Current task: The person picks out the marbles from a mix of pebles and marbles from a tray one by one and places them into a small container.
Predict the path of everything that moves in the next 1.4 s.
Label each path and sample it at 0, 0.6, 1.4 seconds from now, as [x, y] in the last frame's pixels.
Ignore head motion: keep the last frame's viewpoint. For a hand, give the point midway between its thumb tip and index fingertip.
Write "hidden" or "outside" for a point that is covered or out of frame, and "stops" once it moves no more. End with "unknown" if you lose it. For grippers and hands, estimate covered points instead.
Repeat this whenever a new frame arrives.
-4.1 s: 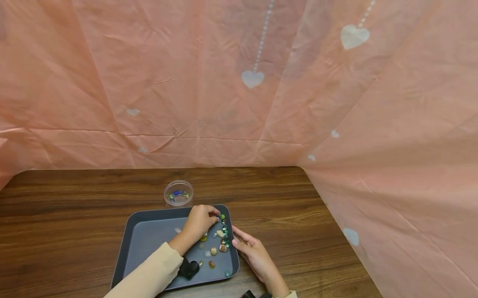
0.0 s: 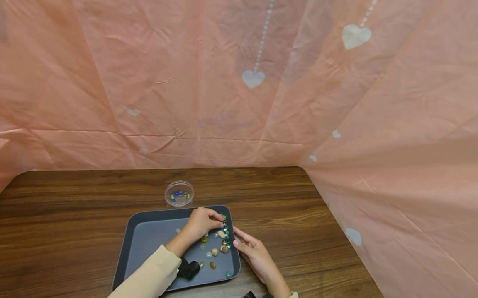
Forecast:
dark glass marble: hidden [225, 223] [215, 199]

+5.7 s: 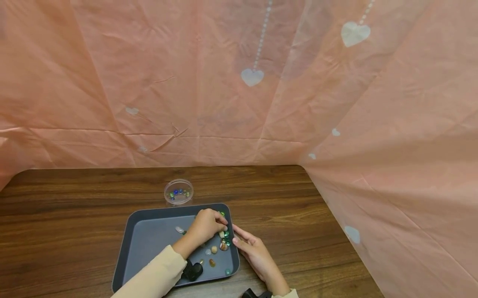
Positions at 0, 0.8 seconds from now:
green glass marble: [226, 228] [212, 203]
left hand: [232, 226] [215, 202]

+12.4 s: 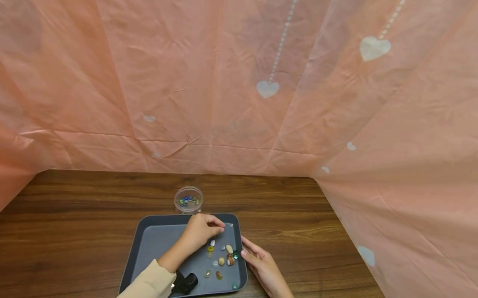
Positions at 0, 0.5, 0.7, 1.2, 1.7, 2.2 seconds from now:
amber glass marble: [230, 256] [230, 256] [231, 256] [231, 256] [227, 236] [209, 203]

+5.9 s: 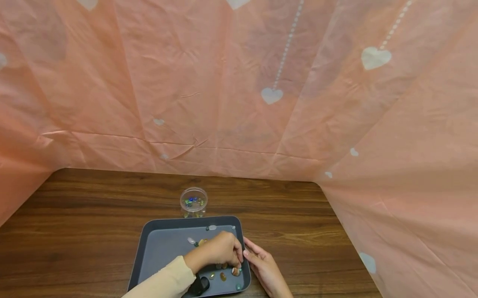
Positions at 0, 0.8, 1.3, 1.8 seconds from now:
teal glass marble: hidden hidden [232, 249] [209, 201]
left hand: [244, 265] [243, 267] [237, 248] [215, 203]

